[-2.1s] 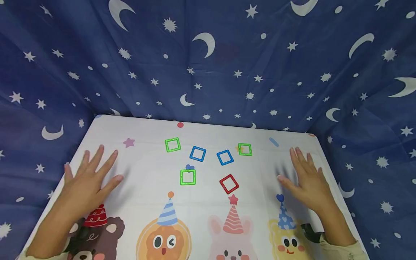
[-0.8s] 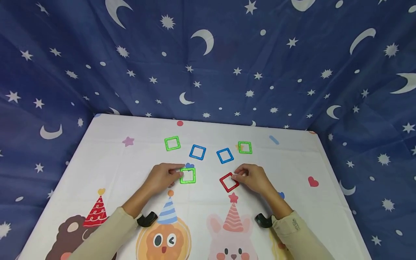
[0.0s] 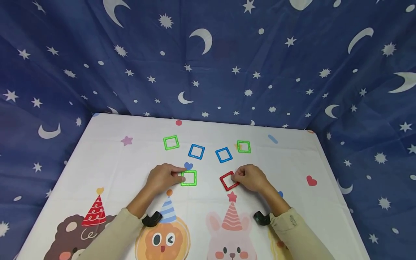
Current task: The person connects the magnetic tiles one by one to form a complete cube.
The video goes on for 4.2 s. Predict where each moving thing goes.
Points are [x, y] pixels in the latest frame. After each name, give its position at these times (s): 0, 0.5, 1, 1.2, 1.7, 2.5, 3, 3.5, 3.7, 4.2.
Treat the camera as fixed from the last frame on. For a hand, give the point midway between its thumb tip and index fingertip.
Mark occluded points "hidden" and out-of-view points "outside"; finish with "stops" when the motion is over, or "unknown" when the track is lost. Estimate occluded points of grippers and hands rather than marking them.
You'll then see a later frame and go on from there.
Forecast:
green square magnetic tile: [188, 178] [197, 183] [204, 187] stops
red square magnetic tile: [229, 181] [230, 180] [229, 181] [230, 181] [227, 182] [223, 178] [218, 176] [217, 178] stops
left hand: [184, 174] [193, 179] [199, 183] stops
right hand: [234, 178] [234, 178] [234, 180] [233, 180] [230, 181] [225, 177] [220, 176] [218, 178] stops

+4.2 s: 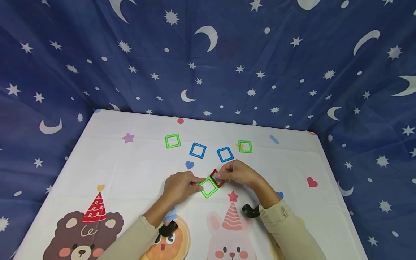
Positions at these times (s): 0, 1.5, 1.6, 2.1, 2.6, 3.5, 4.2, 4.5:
red square magnetic tile: [217, 178] [211, 175] [211, 175] [210, 175] [210, 176] [207, 177] [202, 172] [203, 171]
left hand: [203, 183] [201, 186] [201, 182] [205, 169] [206, 172] [201, 178] stops

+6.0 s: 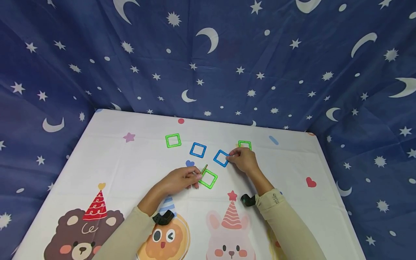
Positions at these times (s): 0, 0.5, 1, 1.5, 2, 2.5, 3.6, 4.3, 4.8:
blue square magnetic tile: [222, 158] [221, 160] [220, 162] [218, 164] [216, 165] [214, 166] [211, 168] stops
right hand: [228, 157] [228, 160] [228, 163] [220, 164] [218, 166] [216, 168] stops

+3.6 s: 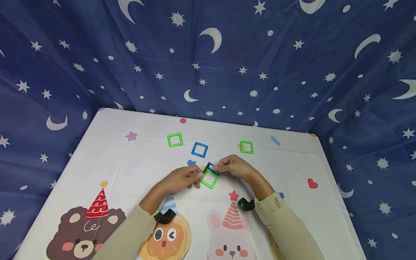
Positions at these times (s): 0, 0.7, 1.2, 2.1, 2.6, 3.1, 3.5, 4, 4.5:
red square magnetic tile: [205, 170] [205, 170] [202, 174] [200, 181] stops
right hand: [215, 171] [216, 170] [215, 168] [211, 169] [211, 170] [212, 168] [215, 162] [229, 149] [246, 142]

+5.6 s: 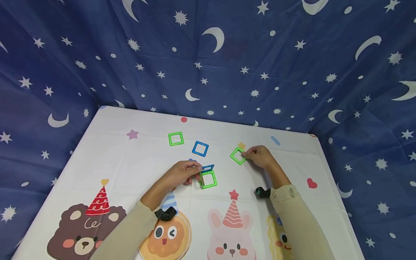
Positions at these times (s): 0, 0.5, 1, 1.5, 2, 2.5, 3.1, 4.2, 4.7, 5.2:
green square magnetic tile: [239, 155] [233, 157] [222, 160] [216, 166] [214, 167] stops
right hand: [244, 155] [235, 156] [225, 161] [219, 168] [217, 171] stops

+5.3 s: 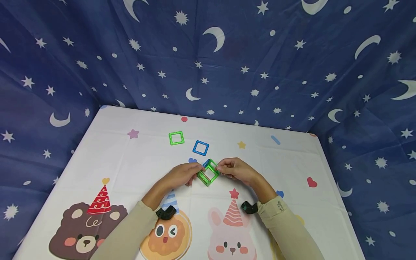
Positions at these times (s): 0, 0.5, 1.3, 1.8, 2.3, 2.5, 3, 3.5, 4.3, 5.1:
blue square magnetic tile: [201, 148] [201, 148] [201, 148] [201, 148] [201, 148] [200, 148] [202, 152] [213, 155] [221, 165] [217, 169]
right hand: [216, 170] [217, 170] [211, 163] [213, 151] [207, 144] [205, 143] [208, 149] [221, 156] [224, 167] [218, 173]

